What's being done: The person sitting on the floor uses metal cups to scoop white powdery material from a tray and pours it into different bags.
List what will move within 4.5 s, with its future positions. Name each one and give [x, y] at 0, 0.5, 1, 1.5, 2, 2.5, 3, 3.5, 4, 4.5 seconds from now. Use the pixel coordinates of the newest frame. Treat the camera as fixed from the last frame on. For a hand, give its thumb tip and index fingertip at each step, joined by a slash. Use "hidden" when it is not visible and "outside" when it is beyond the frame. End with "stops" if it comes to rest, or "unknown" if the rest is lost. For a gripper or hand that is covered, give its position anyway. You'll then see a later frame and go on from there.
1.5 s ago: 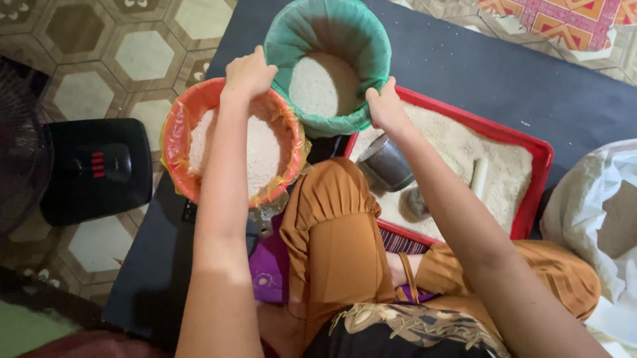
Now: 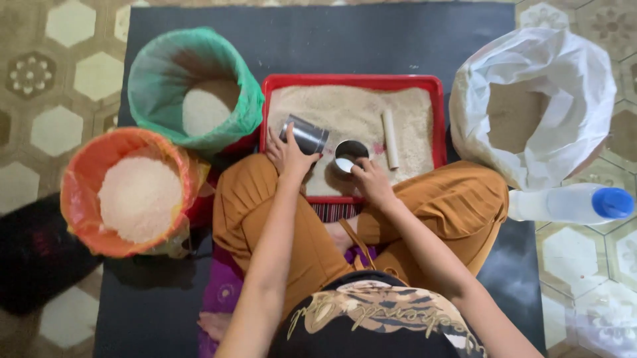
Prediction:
larger steel cup: [305, 136] [311, 142] [310, 137] [306, 126] [314, 123] [310, 117] [311, 119] [315, 119] [313, 108] [341, 103]
smaller steel cup: [350, 158] [350, 97] [360, 129] [367, 134] [374, 133] [381, 128] [381, 129] [375, 128] [358, 136] [351, 137]
short white tube: [390, 138] [390, 138] [390, 138] [390, 138] [390, 138] [390, 138] [390, 138] [390, 138] [390, 138] [383, 114]
left hand: [319, 157]/[291, 123] [331, 160]/[294, 125] [329, 157]/[296, 121] [323, 161]/[307, 135] [320, 129]/[291, 114] [331, 133]/[289, 102] [332, 136]/[299, 106] [336, 135]/[303, 107] [327, 119]/[285, 99] [350, 135]/[343, 100]
right hand: [353, 176]/[351, 169] [351, 117]/[352, 115] [357, 142]/[366, 142] [373, 140]/[379, 141] [377, 140]/[384, 144] [382, 137]/[382, 139] [382, 134]/[384, 142] [385, 130]/[382, 129] [356, 149]/[359, 148] [382, 129]/[390, 123]

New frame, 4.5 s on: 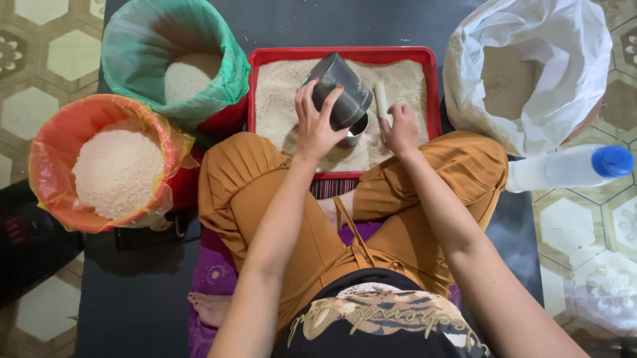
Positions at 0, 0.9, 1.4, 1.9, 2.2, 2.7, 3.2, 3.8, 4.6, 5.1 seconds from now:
larger steel cup: [339, 89] [295, 109] [288, 112] [282, 117] [282, 117] [282, 117] [282, 117] [282, 117] [300, 111] [320, 115]
smaller steel cup: [353, 129] [353, 129] [353, 129] [347, 125] [332, 118] [157, 76] [157, 63] [340, 131] [374, 126] [363, 130]
short white tube: [381, 103] [371, 101] [344, 128] [383, 116] [379, 118] [376, 119] [387, 110] stops
left hand: [348, 124]/[341, 87] [315, 122]/[299, 100] [316, 122]/[309, 104] [348, 142]/[338, 135] [349, 126]/[322, 116] [115, 75]/[144, 51] [123, 61]/[153, 50] [347, 144]/[337, 135] [321, 129]/[288, 91] [341, 122]/[294, 93]
right hand: [381, 119]/[389, 113] [382, 125]/[389, 115] [357, 140]/[361, 126] [385, 131]/[394, 126] [382, 141]/[392, 132] [382, 139]/[391, 132] [391, 131]/[401, 116] [364, 129]/[368, 116] [378, 126]/[379, 130] [378, 123]/[374, 125]

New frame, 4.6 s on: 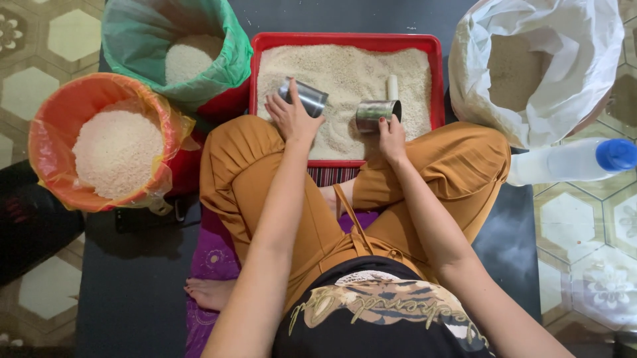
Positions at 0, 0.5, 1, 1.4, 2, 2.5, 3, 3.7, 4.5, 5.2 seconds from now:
larger steel cup: [304, 98] [324, 103] [318, 86] [355, 89] [323, 65] [299, 94] [293, 98] stops
smaller steel cup: [378, 115] [368, 119] [358, 118] [353, 121] [353, 121] [353, 121] [353, 121] [337, 93] [167, 12] [325, 49]
short white tube: [392, 92] [392, 92] [392, 92] [394, 99] [390, 103] [375, 96] [358, 106] [391, 103] [390, 105] [394, 95]
left hand: [324, 118]/[291, 78] [344, 111]/[297, 81] [335, 97]/[283, 66] [359, 124]/[347, 76] [336, 102]/[305, 61] [319, 112]/[292, 89] [339, 99]/[336, 96] [348, 96]/[332, 88] [124, 7]/[151, 4] [298, 51]/[299, 45]
right hand: [381, 117]/[381, 121] [381, 114]/[377, 116] [352, 134]/[355, 132] [382, 114]/[389, 106] [382, 125]/[396, 116] [378, 120]/[386, 106] [372, 123]/[376, 110] [385, 130]/[393, 115] [383, 130]/[388, 116] [397, 124]/[400, 119]

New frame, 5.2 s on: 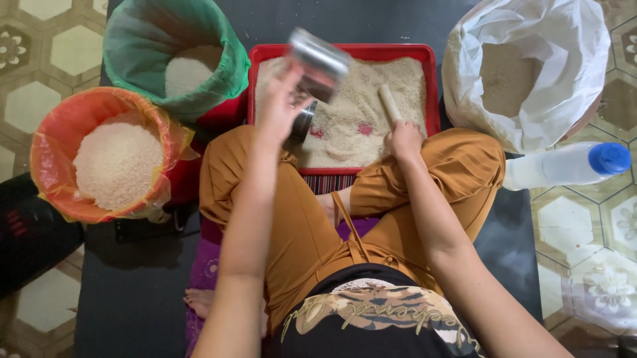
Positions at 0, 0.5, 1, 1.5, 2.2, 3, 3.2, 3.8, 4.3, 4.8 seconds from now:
larger steel cup: [302, 119] [302, 119] [307, 105] [309, 109] [322, 98] [330, 84] [313, 89] [291, 116] [284, 118] [284, 118]
smaller steel cup: [317, 66] [349, 131] [375, 95] [360, 123] [348, 131] [348, 129] [348, 129] [348, 129] [350, 129] [327, 100]
short white tube: [390, 105] [390, 116] [390, 116] [390, 116] [390, 116] [375, 121] [374, 121] [353, 123] [422, 105] [371, 126]
left hand: [293, 66]/[295, 60] [335, 130]/[338, 118] [332, 132]/[307, 96] [334, 122]/[304, 98] [343, 120]/[306, 79] [341, 116]/[320, 71] [330, 114]/[303, 70] [322, 110]/[305, 91] [346, 150]/[340, 137] [340, 108]/[311, 99]
right hand: [394, 133]/[396, 129] [352, 153]/[348, 142] [371, 109]/[375, 111] [374, 123]/[378, 118] [354, 131]/[359, 127] [380, 138]/[389, 127] [382, 136]/[389, 128] [369, 137]/[370, 120] [421, 121]/[431, 114] [379, 143]/[383, 130]

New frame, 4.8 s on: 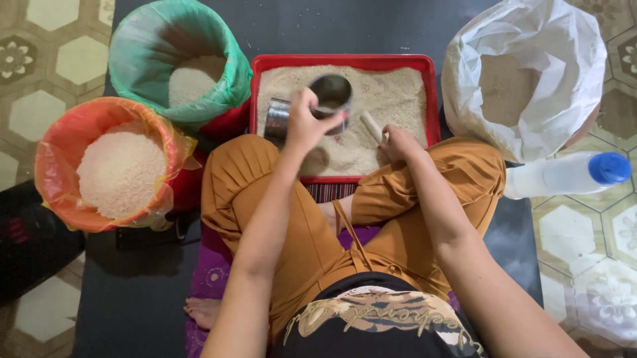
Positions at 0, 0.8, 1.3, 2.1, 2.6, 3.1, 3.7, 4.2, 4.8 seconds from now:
larger steel cup: [280, 118] [280, 118] [280, 118] [299, 94] [330, 106] [310, 109] [341, 97] [352, 96] [293, 111]
smaller steel cup: [329, 101] [170, 44] [344, 111] [368, 119] [385, 115] [377, 112] [358, 129] stops
short white tube: [373, 128] [357, 149] [403, 104] [409, 121] [409, 121] [409, 121] [405, 104] [403, 113] [363, 112]
left hand: [342, 110]/[314, 101] [128, 45]/[154, 32] [350, 109]/[330, 108] [321, 109]/[282, 75] [347, 125]/[314, 88] [321, 106]/[275, 99] [355, 124]/[330, 83] [360, 128]/[350, 86] [317, 121]/[284, 99]
right hand: [381, 145]/[385, 133] [372, 156]/[370, 149] [390, 115]/[400, 106] [367, 134]/[370, 134] [389, 129]/[387, 127] [382, 125]/[380, 124] [392, 121]/[398, 109] [395, 135]/[412, 122] [370, 132]/[374, 115]

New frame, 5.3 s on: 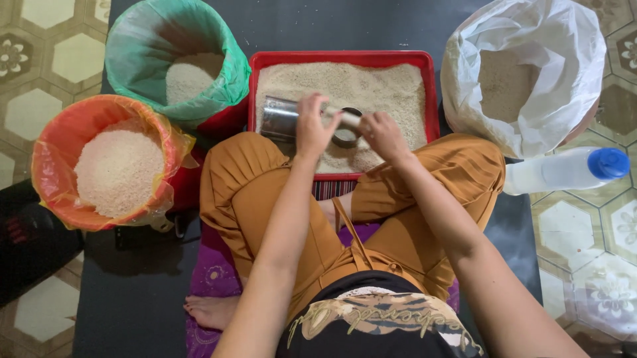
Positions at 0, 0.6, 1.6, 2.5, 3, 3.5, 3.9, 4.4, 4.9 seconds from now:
larger steel cup: [282, 118] [282, 118] [282, 118] [282, 118] [296, 111] [311, 110] [308, 92] [344, 98] [305, 92]
smaller steel cup: [346, 129] [347, 118] [161, 51] [340, 154] [385, 118] [373, 114] [348, 122] [351, 127] [351, 127]
short white tube: [344, 117] [397, 118] [401, 109] [400, 107] [400, 107] [400, 107] [400, 107] [406, 110] [398, 114]
left hand: [341, 110]/[331, 99] [360, 133]/[340, 124] [126, 50]/[153, 41] [322, 145]/[328, 138] [319, 131]/[291, 100] [327, 117]/[287, 105] [325, 105]/[282, 87] [345, 131]/[345, 91] [328, 110]/[294, 87]
right hand: [361, 129]/[361, 120] [396, 141]/[406, 131] [402, 132]/[411, 118] [346, 174]/[342, 168] [377, 123]/[380, 124] [377, 117]/[383, 113] [341, 138]/[346, 138] [395, 133]/[408, 124] [390, 132]/[404, 125]

